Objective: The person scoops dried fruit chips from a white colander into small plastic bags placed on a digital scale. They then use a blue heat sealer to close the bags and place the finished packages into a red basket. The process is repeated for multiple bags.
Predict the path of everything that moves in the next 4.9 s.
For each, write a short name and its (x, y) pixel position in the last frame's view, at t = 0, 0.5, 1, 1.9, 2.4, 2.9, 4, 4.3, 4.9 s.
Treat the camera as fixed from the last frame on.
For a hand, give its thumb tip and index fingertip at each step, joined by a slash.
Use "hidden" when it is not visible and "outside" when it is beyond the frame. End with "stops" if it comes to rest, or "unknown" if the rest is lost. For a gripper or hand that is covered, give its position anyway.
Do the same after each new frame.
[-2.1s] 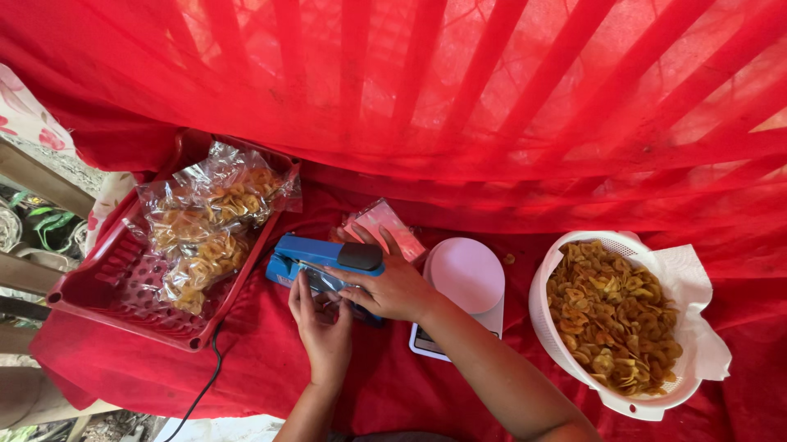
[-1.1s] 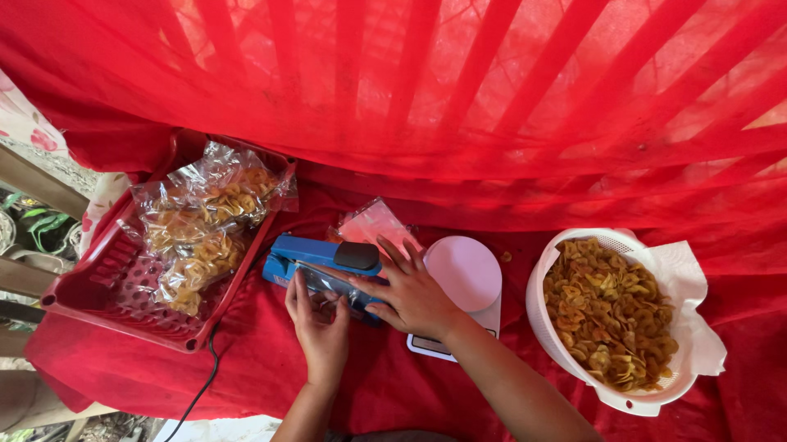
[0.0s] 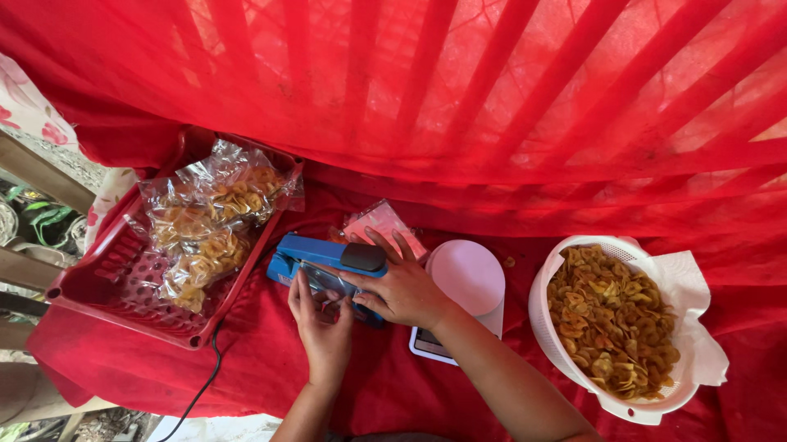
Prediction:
right hand: (356, 301)/(338, 273) (352, 300)/(335, 274) (350, 291)/(339, 252) (349, 297)/(330, 270) (345, 295)/(329, 270) (355, 296)/(337, 270) (349, 298)/(329, 269) (344, 295)/(326, 266) (340, 299)/(323, 268)

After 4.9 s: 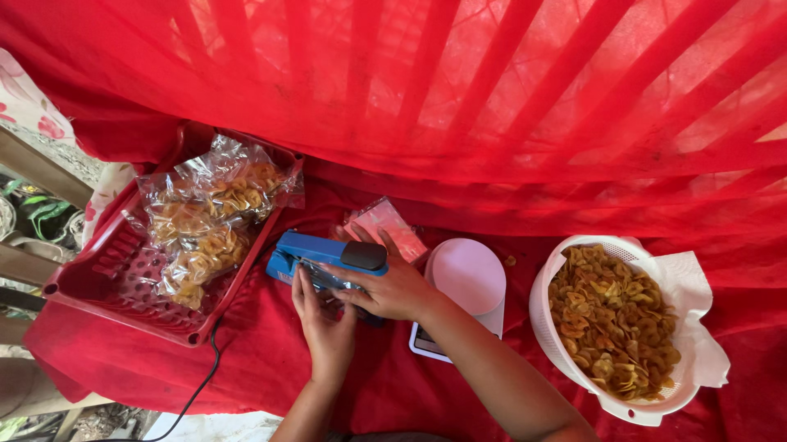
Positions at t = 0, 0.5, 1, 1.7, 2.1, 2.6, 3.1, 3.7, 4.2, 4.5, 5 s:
left hand: (349, 297)/(300, 265) (352, 298)/(300, 268) (354, 300)/(302, 268) (340, 293)/(317, 268) (329, 288)/(320, 265) (333, 278)/(324, 267) (325, 282)/(314, 263) (334, 286)/(306, 263) (336, 291)/(304, 264) stops
right hand: (341, 299)/(324, 267) (362, 304)/(345, 272) (354, 304)/(334, 273) (354, 301)/(337, 273) (355, 307)/(338, 266) (355, 291)/(339, 270) (359, 295)/(343, 275) (364, 304)/(351, 275) (363, 304)/(349, 272) (360, 307)/(340, 276) (376, 267)/(359, 238)

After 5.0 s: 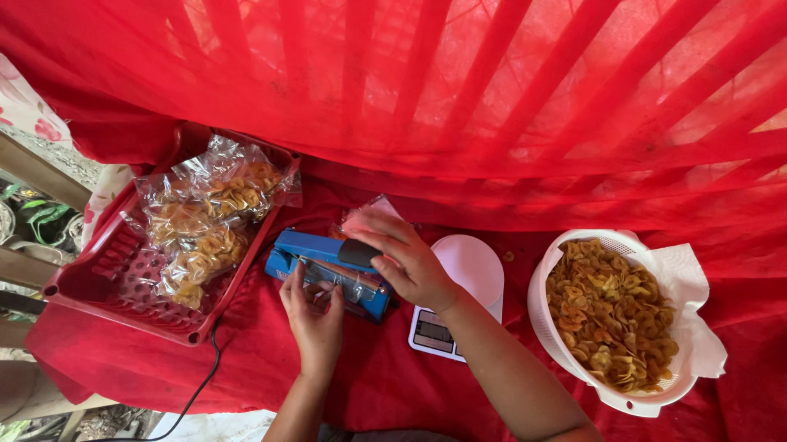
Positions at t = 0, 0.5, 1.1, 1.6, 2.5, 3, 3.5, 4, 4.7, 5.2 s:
small clear bag of chips: (341, 273) (343, 252) (342, 252) (342, 252) (342, 251) (342, 251) (338, 273) (337, 250) stops
left hand: (338, 289)/(301, 260) (335, 289)/(297, 260) (337, 292)/(317, 269) (339, 288)/(318, 273) (339, 291)/(312, 272) (340, 291)/(311, 271) (340, 281)/(309, 262) (341, 283)/(309, 267) (337, 285)/(301, 271) (329, 284)/(336, 292)
right hand: (374, 264)/(356, 235) (379, 287)/(368, 264) (376, 292)/(365, 269) (376, 287)/(365, 269) (376, 288)/(366, 271) (376, 290)/(366, 266) (362, 265)/(348, 245) (366, 286)/(357, 262) (372, 295)/(360, 270) (371, 294)/(364, 273)

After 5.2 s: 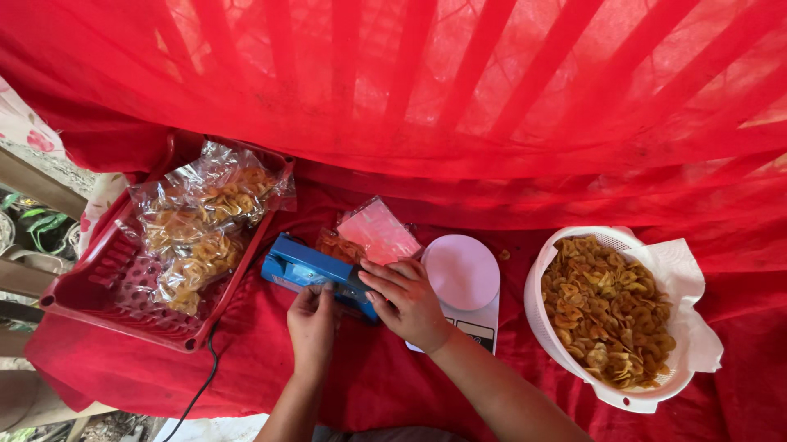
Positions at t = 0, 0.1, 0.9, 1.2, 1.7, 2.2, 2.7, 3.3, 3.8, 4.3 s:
small clear bag of chips: (337, 253) (338, 253) (339, 254) (339, 254) (338, 253) (348, 274) (469, 291) (486, 277) (484, 265) (483, 264)
left hand: (327, 285)/(334, 292) (328, 284)/(335, 292) (335, 283)/(341, 293) (336, 284)/(340, 295) (337, 284)/(342, 291) (354, 285)/(364, 289) (456, 258)/(458, 249) (473, 264)/(477, 254) (464, 243)/(476, 244) (461, 245)/(470, 246)
right hand: (368, 295)/(361, 273) (369, 294)/(362, 274) (371, 295)/(365, 274) (371, 295)/(365, 274) (371, 293)/(364, 272) (381, 283)/(374, 236) (472, 300)/(461, 276) (491, 278)/(479, 257) (491, 273)/(478, 253) (511, 250)/(490, 245)

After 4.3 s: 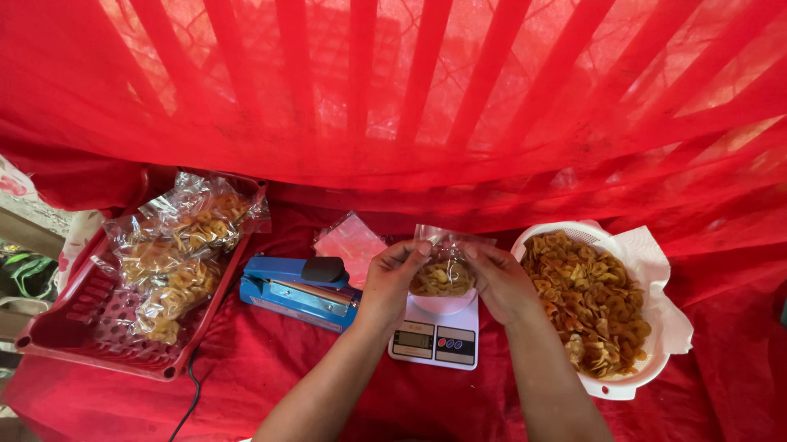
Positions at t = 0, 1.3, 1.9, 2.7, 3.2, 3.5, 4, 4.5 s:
small clear bag of chips: (446, 264) (311, 299) (308, 292) (308, 265) stops
left hand: (422, 247)/(432, 247) (290, 311)/(290, 294) (305, 302)/(286, 290) (313, 302)/(282, 283) (315, 302)/(276, 283) stops
right hand: (472, 248)/(454, 245) (316, 318)/(300, 304) (343, 319)/(321, 306) (339, 299)/(319, 277) (333, 296)/(316, 275) (340, 301)/(324, 281) stops

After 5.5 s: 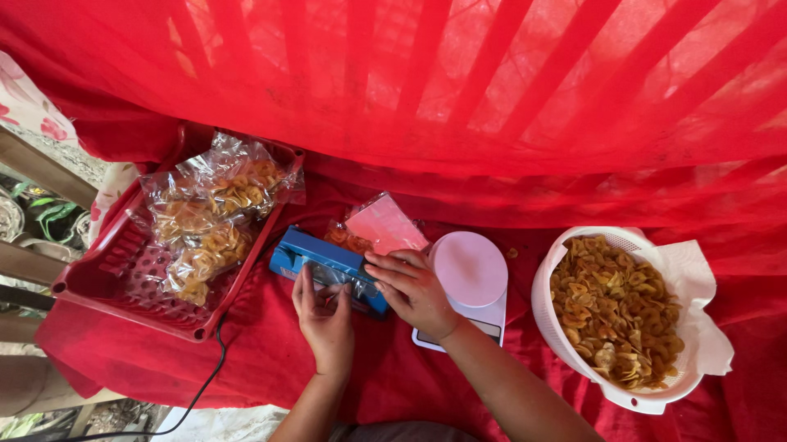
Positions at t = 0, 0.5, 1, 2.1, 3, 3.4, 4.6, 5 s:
small clear bag of chips: (344, 247) (356, 278) (473, 297) (485, 287) (233, 174) (205, 161) (201, 175) (201, 175)
left hand: (346, 287)/(309, 263) (369, 295)/(329, 265) (457, 268)/(447, 231) (482, 262)/(489, 261) (281, 203)/(250, 152) (257, 169)/(229, 127) (413, 283)/(412, 266) (408, 264)/(406, 251)
right hand: (376, 285)/(366, 266) (398, 290)/(390, 235) (472, 302)/(464, 280) (493, 289)/(483, 270) (564, 258)/(553, 241) (564, 258)/(553, 241) (414, 266)/(407, 256) (432, 258)/(427, 246)

